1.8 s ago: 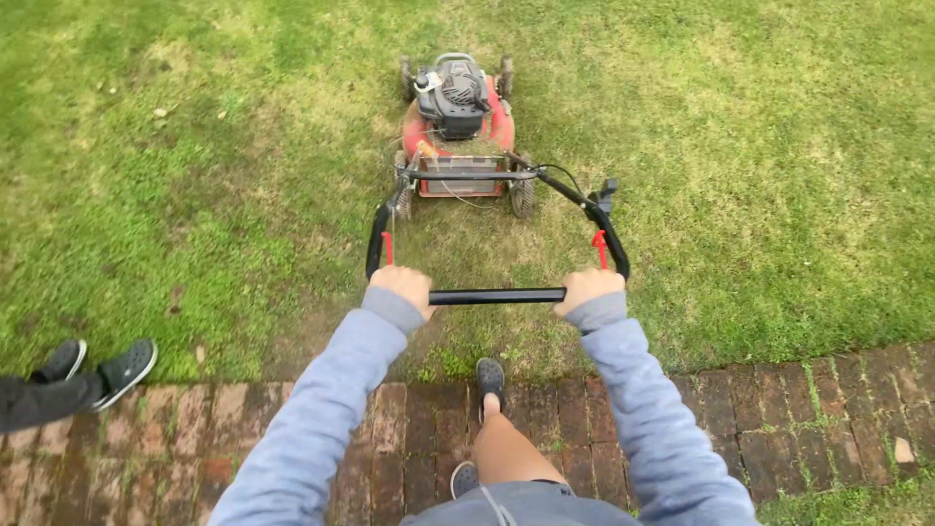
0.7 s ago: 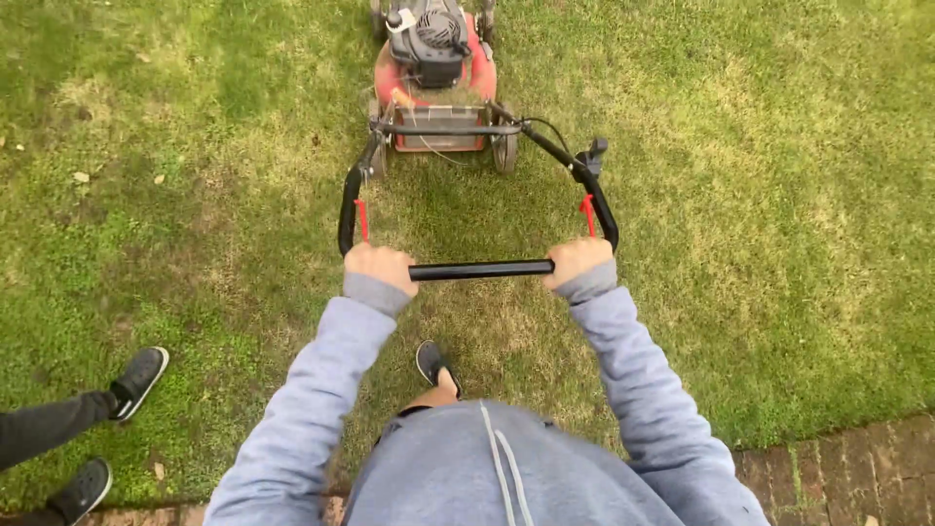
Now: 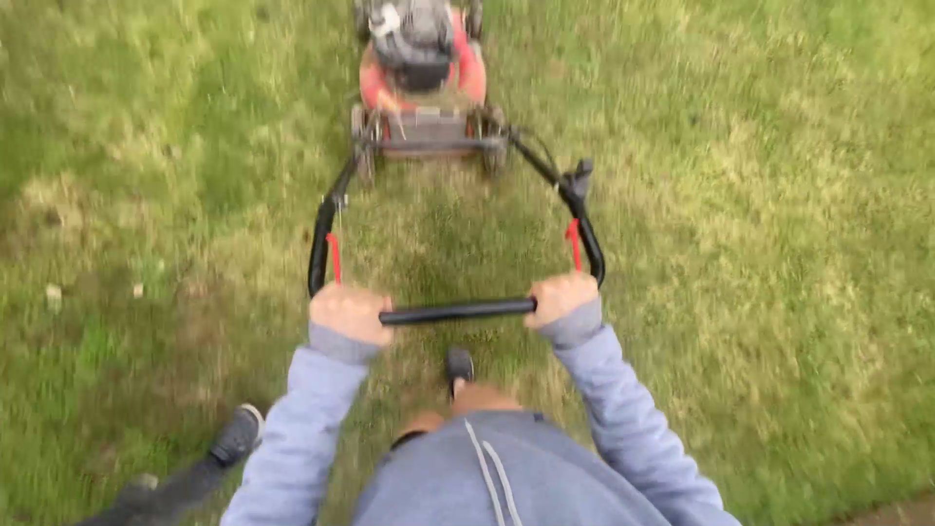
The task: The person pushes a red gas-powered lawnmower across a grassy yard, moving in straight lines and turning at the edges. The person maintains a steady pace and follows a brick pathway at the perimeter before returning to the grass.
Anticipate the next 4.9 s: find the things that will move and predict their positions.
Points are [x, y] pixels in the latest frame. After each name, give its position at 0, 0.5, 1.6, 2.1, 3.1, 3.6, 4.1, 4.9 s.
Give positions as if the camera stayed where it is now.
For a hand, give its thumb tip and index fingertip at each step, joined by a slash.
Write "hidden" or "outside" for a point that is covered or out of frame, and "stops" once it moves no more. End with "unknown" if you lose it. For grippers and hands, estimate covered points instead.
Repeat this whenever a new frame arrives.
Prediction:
red gas-powered lawnmower: [424, 86] [426, 93] [437, 85] [463, 95] [500, 102] [529, 68] [506, 74] [507, 106]
left hand: [392, 317]/[378, 320] [399, 291]/[388, 306] [411, 302]/[401, 307] [436, 284]/[430, 297] [510, 314]/[495, 322] [486, 316]/[476, 311] [494, 305]/[481, 305] [474, 309]/[463, 314]
right hand: [528, 312]/[541, 304] [540, 298]/[550, 289] [557, 297]/[567, 293] [591, 289]/[602, 283] [644, 316]/[650, 303] [621, 313]/[632, 305] [617, 306]/[627, 293] [617, 314]/[615, 305]

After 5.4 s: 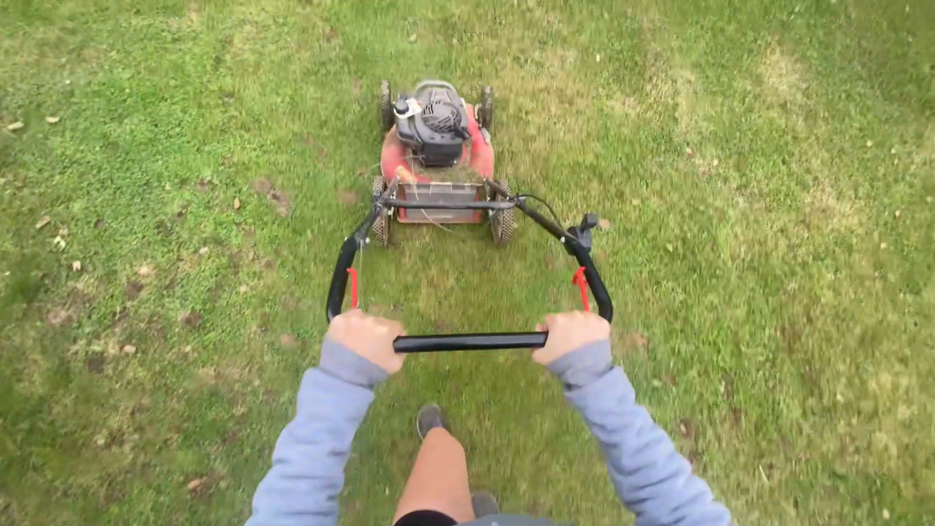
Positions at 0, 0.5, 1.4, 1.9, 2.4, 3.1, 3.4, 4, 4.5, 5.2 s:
red gas-powered lawnmower: [438, 162] [413, 167] [385, 227] [387, 228] [391, 242] [402, 244] [400, 241] [415, 228] [410, 220] [390, 194]
left hand: [400, 348]/[391, 344] [404, 352]/[392, 357] [349, 405]/[334, 408] [342, 402]/[328, 406] [334, 426]/[324, 425] [288, 433]/[271, 436] [283, 429]/[265, 436] [368, 431]/[355, 432] [381, 421]/[362, 426] [342, 351]/[326, 354]
right hand: [537, 335]/[549, 340] [542, 349]/[551, 341] [499, 394]/[515, 382] [498, 392]/[515, 387] [484, 418]/[500, 414] [434, 440]/[453, 436] [434, 436]/[454, 429] [513, 417]/[525, 410] [515, 405]/[525, 403] [483, 342]/[498, 340]

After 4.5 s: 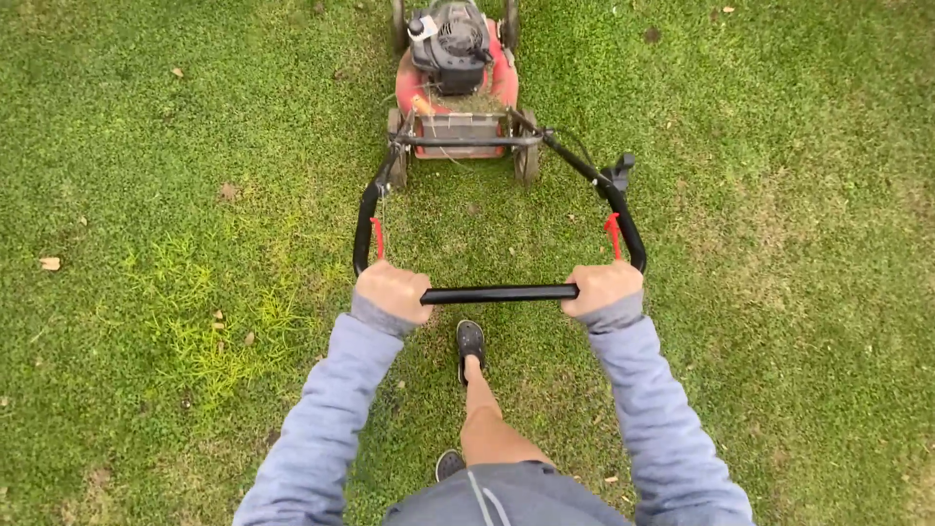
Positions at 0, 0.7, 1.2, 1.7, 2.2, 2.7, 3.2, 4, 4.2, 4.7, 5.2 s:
red gas-powered lawnmower: [459, 91] [437, 61] [413, 68] [423, 30] [423, 57] [410, 40] [413, 34] [428, 85] [412, 83] [382, 127] [391, 141]
left hand: [437, 295]/[419, 299] [396, 230]/[381, 232] [407, 226]/[390, 223] [418, 194]/[394, 194] [397, 248]/[360, 250] [310, 277]/[294, 273] [416, 318]/[404, 318] [409, 281]/[397, 286] [394, 249]/[367, 259] [344, 225]/[314, 231] [344, 240]/[312, 264]
right hand: [567, 290]/[577, 288] [534, 226]/[551, 224] [544, 218]/[557, 208] [553, 197]/[572, 187] [544, 243]/[561, 258] [447, 293]/[464, 293] [549, 300]/[558, 302] [563, 265]/[571, 253] [541, 237]/[546, 231] [481, 205]/[499, 207] [483, 233]/[503, 235]

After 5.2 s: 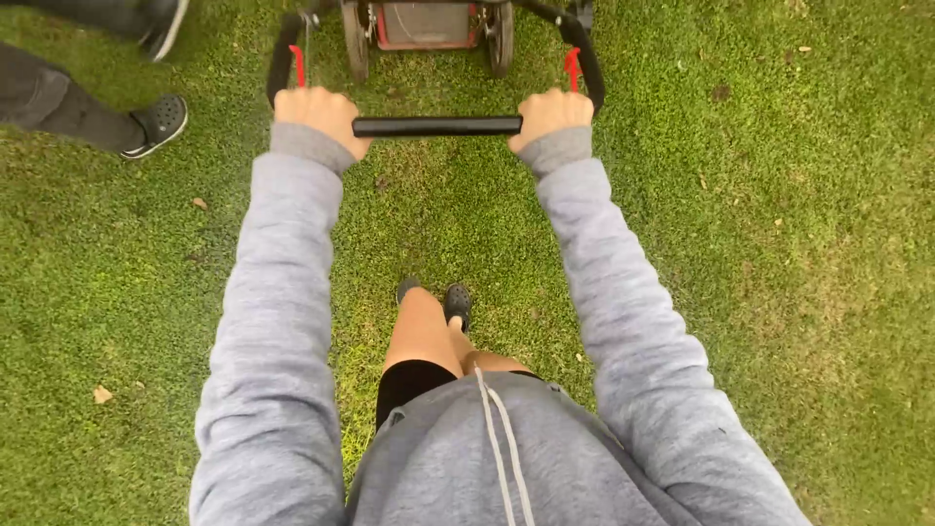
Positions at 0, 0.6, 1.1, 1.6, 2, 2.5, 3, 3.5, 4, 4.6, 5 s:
red gas-powered lawnmower: [427, 15] [440, 7] [434, 7] [440, 34] [452, 9] [467, 32] [469, 20] [494, 28] [486, 88] [544, 176] [485, 81]
left hand: [373, 122]/[340, 145] [411, 157]/[400, 157] [413, 181]/[397, 181] [391, 178]/[377, 177] [399, 191]/[386, 185] [443, 212]/[440, 212] [459, 228]/[445, 244] [442, 230]/[438, 229] [445, 212]/[435, 225] [475, 192]/[453, 193] [462, 200]/[447, 212]
right hand: [511, 131]/[531, 133] [569, 155]/[574, 146] [558, 172]/[571, 172] [547, 180]/[553, 177] [549, 193]/[555, 193] [598, 206]/[606, 199] [594, 237]/[597, 232] [588, 221]/[592, 218] [593, 216]/[597, 206] [607, 174]/[628, 176] [606, 195]/[629, 195]

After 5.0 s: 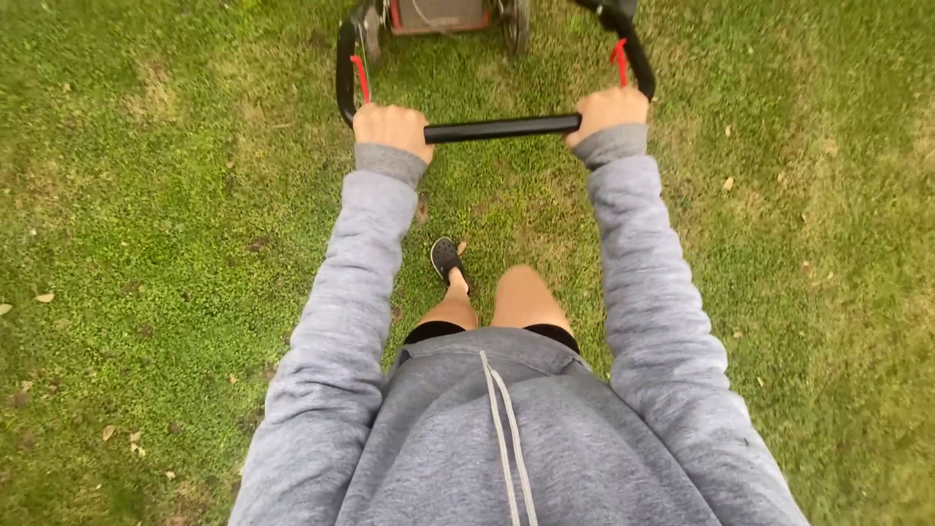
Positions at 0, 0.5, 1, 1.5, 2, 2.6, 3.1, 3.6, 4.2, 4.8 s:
red gas-powered lawnmower: [441, 12] outside outside [460, 18] [467, 5] [479, 42] [491, 64] outside outside outside
left hand: [425, 134]/[411, 147] [435, 125]/[405, 135] [426, 134]/[409, 145] [458, 134]/[433, 142] [442, 161]/[423, 152] [433, 136]/[410, 147] [479, 162]/[448, 172] [492, 157]/[475, 158] [471, 130]/[462, 144] [470, 127]/[464, 131]
right hand: [565, 130]/[586, 129] [568, 127]/[584, 128] [573, 130]/[590, 133] [599, 124]/[613, 126] [598, 142]/[596, 131] [582, 130]/[605, 136] [620, 143]/[636, 144] [648, 139]/[648, 128] [634, 137]/[640, 138] [621, 127]/[626, 128]

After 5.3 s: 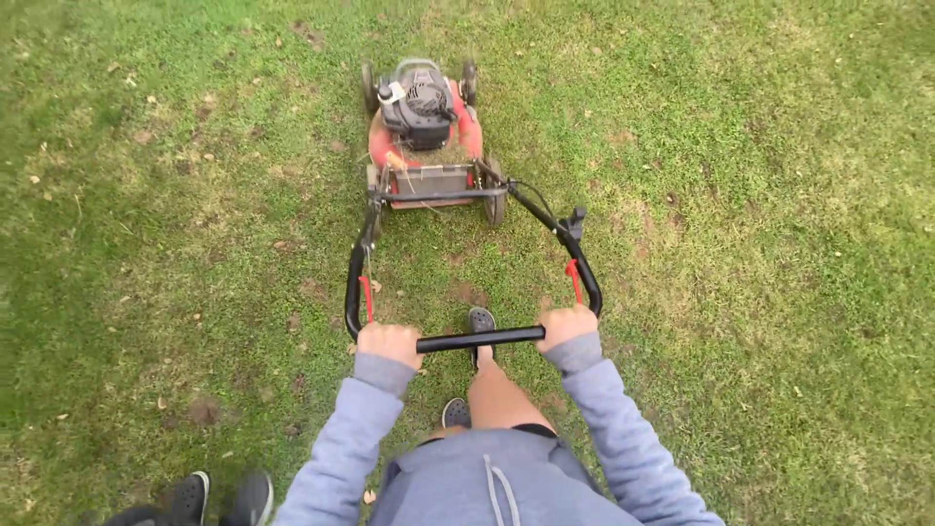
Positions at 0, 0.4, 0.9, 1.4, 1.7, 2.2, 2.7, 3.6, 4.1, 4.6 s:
red gas-powered lawnmower: [427, 146] [433, 175] [408, 183] [401, 198] [399, 207] [409, 179] [420, 201] [429, 202] [406, 185] [399, 161]
left hand: [419, 352]/[410, 350] [423, 359]/[408, 350] [361, 351]/[351, 345] [352, 359]/[342, 350] [364, 349]/[352, 341] [404, 323]/[396, 320] [386, 324]/[377, 317] [393, 336]/[384, 325] [398, 334]/[389, 326] [358, 317]/[348, 312]
right hand: [537, 333]/[545, 334] [534, 343]/[543, 345] [488, 351]/[497, 339] [486, 350]/[492, 345] [487, 335]/[498, 328] [526, 316]/[535, 312] [517, 321]/[522, 318] [522, 336]/[529, 329] [526, 323]/[535, 315] [494, 305]/[500, 301]

